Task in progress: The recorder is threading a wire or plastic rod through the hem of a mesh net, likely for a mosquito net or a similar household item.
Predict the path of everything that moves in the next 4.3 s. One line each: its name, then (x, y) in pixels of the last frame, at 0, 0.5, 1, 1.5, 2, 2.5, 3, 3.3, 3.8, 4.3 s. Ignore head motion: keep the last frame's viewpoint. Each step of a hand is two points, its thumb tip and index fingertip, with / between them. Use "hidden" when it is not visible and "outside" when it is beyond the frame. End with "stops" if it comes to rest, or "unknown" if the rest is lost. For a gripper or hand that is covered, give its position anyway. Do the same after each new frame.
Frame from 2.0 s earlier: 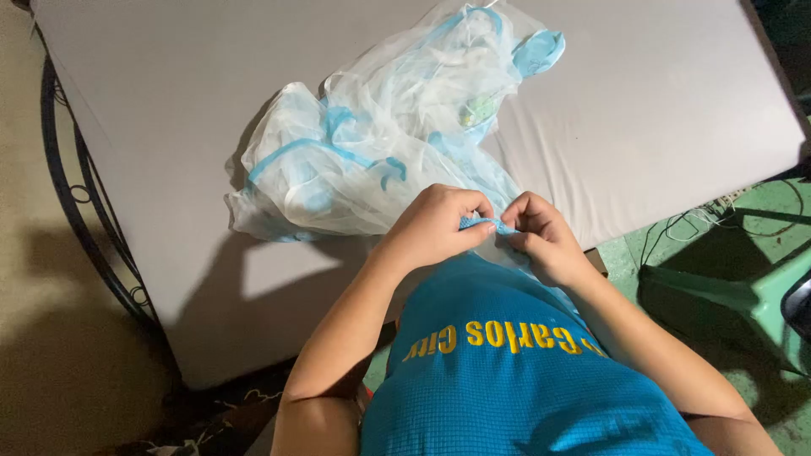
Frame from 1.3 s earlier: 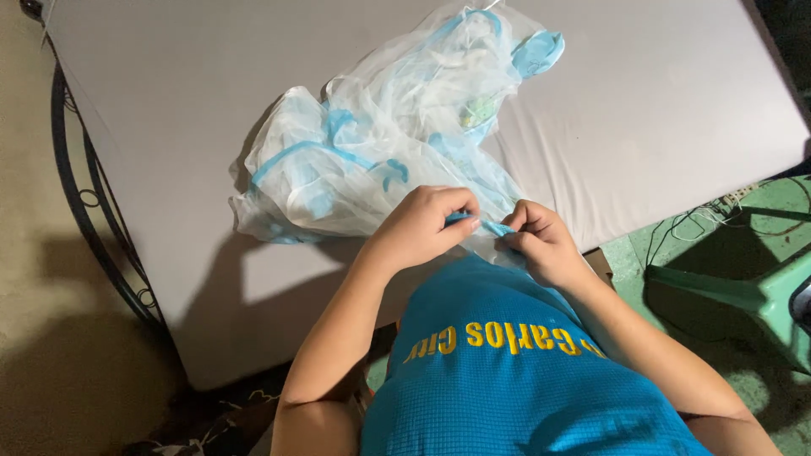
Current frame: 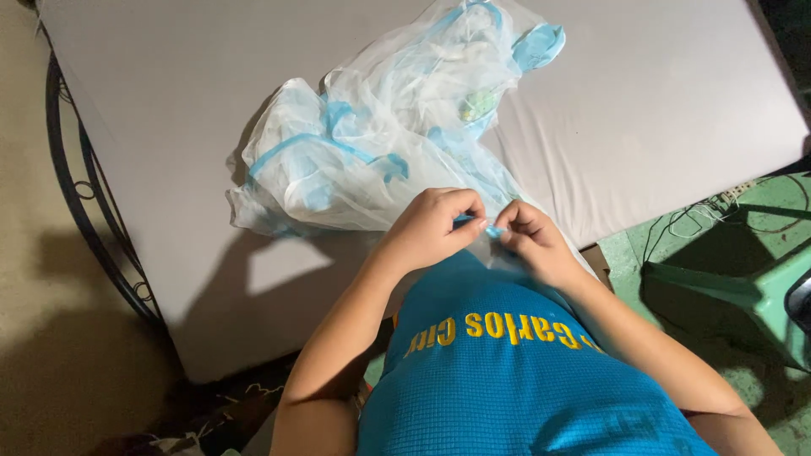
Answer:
left hand: (485, 224)/(477, 220) (485, 235)/(483, 223) (488, 237)/(490, 220) (485, 232)/(483, 227) (478, 231)/(483, 219) (482, 231)/(489, 222) (488, 234)/(478, 226) (479, 239)/(472, 223) (485, 231)/(475, 223) (430, 232)/(418, 221)
right hand: (501, 235)/(500, 233) (512, 244)/(513, 241) (500, 237)/(502, 237) (513, 244)/(513, 240) (496, 241)/(495, 238) (501, 235)/(506, 237) (507, 242)/(507, 231) (499, 239)/(504, 239) (514, 242)/(516, 238) (523, 246)/(528, 246)

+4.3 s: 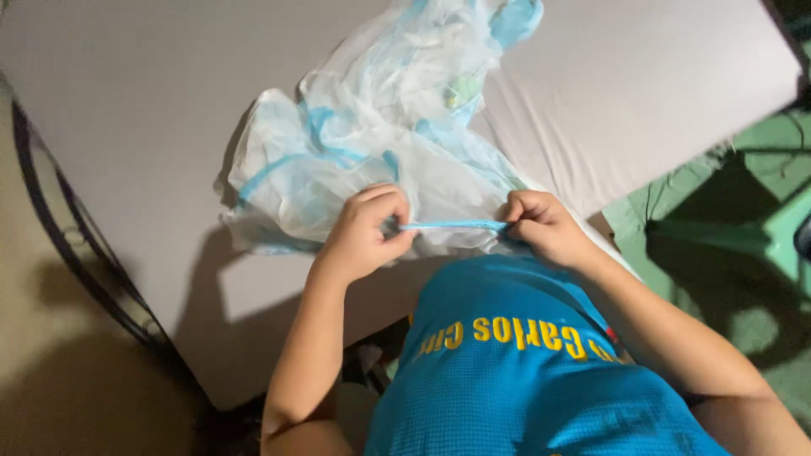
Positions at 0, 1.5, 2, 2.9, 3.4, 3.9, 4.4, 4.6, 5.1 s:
white mesh net with blue hem: (387, 142) (406, 139) (444, 149) (439, 116) (437, 110) (413, 105) stops
thin white rod: hidden hidden hidden hidden (782, 371) (775, 365) (776, 365) (767, 363) (778, 368)
left hand: (413, 232)/(399, 222) (436, 237)/(422, 239) (455, 248)/(447, 256) (512, 202)/(505, 193) (507, 187)/(502, 179) (497, 198)/(486, 191) (494, 194)/(491, 183) (484, 205)/(482, 192) (497, 197)/(492, 190)
right hand: (513, 232)/(518, 231) (523, 218)/(529, 216) (537, 222)/(542, 218) (534, 212)/(544, 204) (504, 208)/(511, 205) (521, 211)/(531, 213) (501, 201)/(504, 204) (504, 210)/(513, 213) (500, 209)/(496, 190)

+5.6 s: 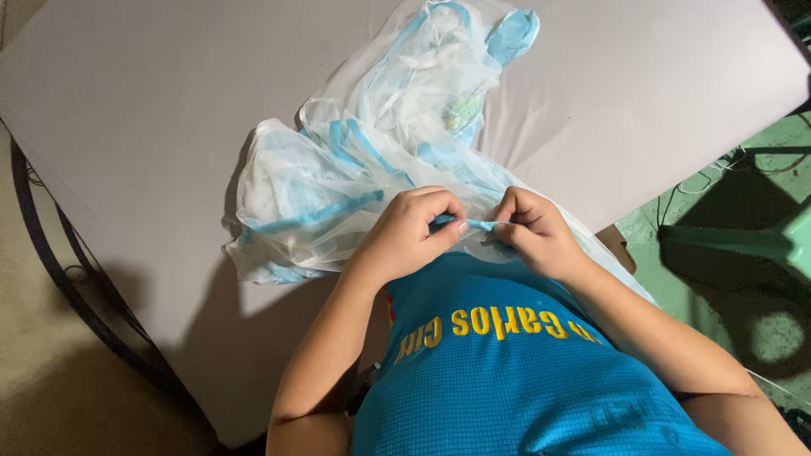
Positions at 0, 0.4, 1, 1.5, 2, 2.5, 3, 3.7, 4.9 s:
thin white rod: (770, 383) (767, 379) (767, 377) (768, 390) (761, 379) (748, 361) (759, 364) (767, 395) hidden
left hand: (464, 226)/(457, 221) (484, 234)/(480, 222) (464, 234)/(463, 221) (478, 234)/(475, 226) (482, 239)/(477, 226) (470, 207)/(461, 205) (484, 207)/(476, 203) (457, 214)/(451, 209) (469, 222)/(463, 212)
right hand: (499, 227)/(504, 229) (498, 241)/(494, 224) (497, 239)/(506, 237) (487, 245)/(486, 229) (496, 237)/(506, 237) (548, 257)/(554, 251) (499, 232)/(503, 200) (495, 220)/(498, 224) (503, 221)/(512, 221)

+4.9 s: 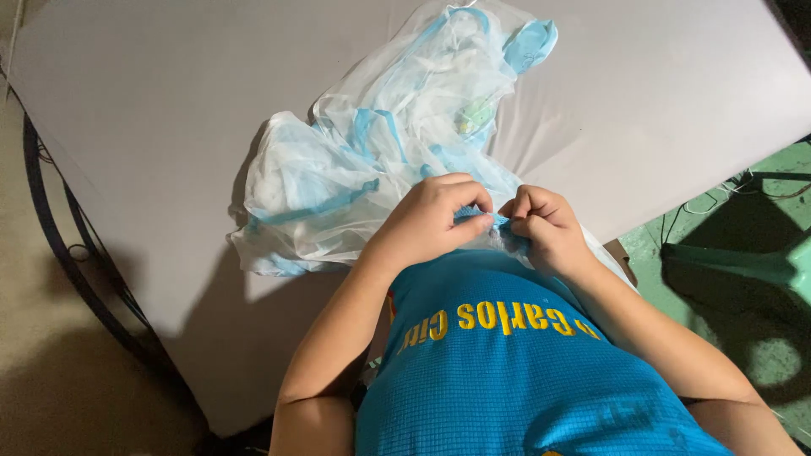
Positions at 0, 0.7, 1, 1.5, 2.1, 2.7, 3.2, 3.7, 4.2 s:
thin white rod: hidden (778, 411) (777, 410) (780, 416) hidden hidden hidden hidden (754, 378)
left hand: (490, 221)/(484, 211) (477, 218)/(474, 210) (491, 223)/(487, 212) (494, 230)/(491, 206) (480, 221)/(475, 217) (495, 225)/(494, 217) (479, 232)/(473, 225) (502, 234)/(499, 222) (489, 212)/(478, 206)
right hand: (518, 224)/(527, 225) (505, 223)/(509, 225) (515, 225)/(520, 225) (497, 234)/(496, 227) (510, 219)/(511, 224) (500, 231)/(500, 220) (504, 228)/(511, 231) (514, 231)/(518, 230) (557, 255)/(562, 258)

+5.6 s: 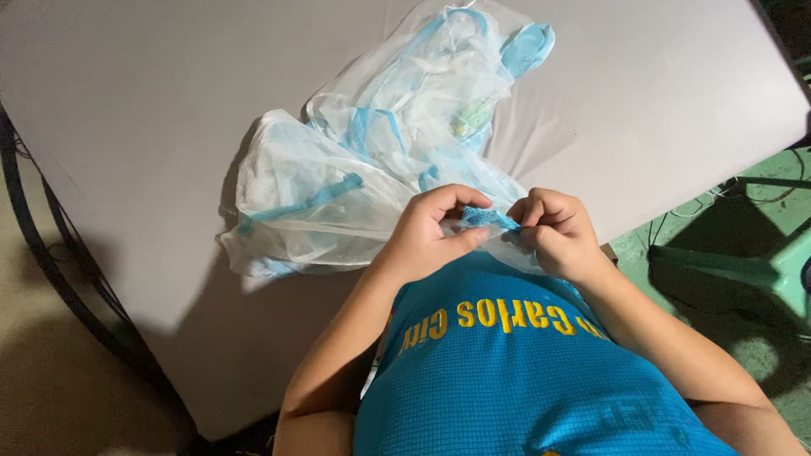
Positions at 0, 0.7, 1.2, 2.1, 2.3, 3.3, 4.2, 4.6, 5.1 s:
white mesh net with blue hem: (400, 148) (400, 149) (402, 143) (403, 144) (402, 145) (396, 142) (368, 160) stops
left hand: (486, 232)/(488, 206) (487, 230)/(492, 201) (492, 223)/(495, 215) (500, 226)/(504, 222) (503, 238)/(507, 213) (474, 231)/(467, 229) (343, 238)/(326, 233) (430, 237)/(423, 230) (431, 244)/(427, 241)
right hand: (532, 232)/(536, 235) (511, 225)/(515, 228) (520, 232)/(527, 233) (515, 233)/(516, 236) (515, 234)/(516, 236) (495, 242)/(494, 235) (489, 235)/(493, 235) (476, 245)/(483, 241) (470, 252)/(476, 247)

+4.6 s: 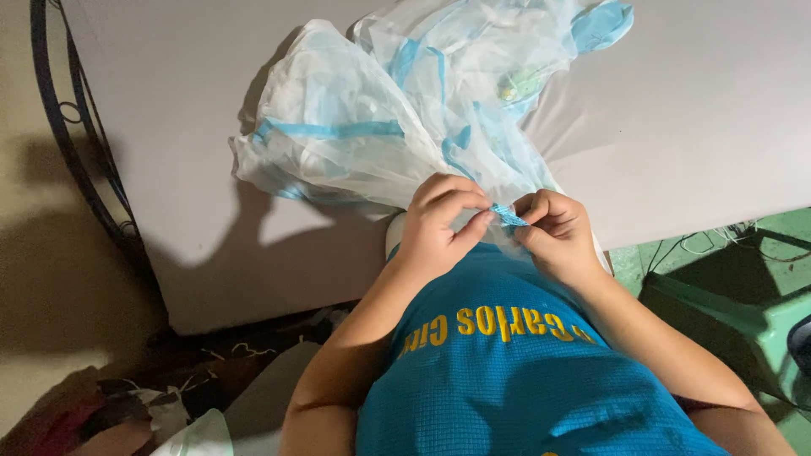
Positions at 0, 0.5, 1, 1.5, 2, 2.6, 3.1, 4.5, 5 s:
white mesh net with blue hem: (433, 111) (433, 111) (423, 109) (414, 107) (415, 107) stops
left hand: (486, 212)/(483, 202) (487, 218)/(485, 214) (487, 215)/(478, 220) (471, 211)/(456, 225) (455, 212)/(450, 198) (471, 217)/(458, 202) (473, 222)/(469, 202) (454, 216)/(450, 210) (460, 214)/(459, 209)
right hand: (519, 232)/(528, 229) (510, 237)/(519, 234) (493, 239)/(499, 232) (497, 239)/(497, 234) (498, 242)/(497, 238) (501, 244)/(500, 240) (502, 245)/(499, 240) (516, 243)/(513, 247) (501, 246)/(495, 232)

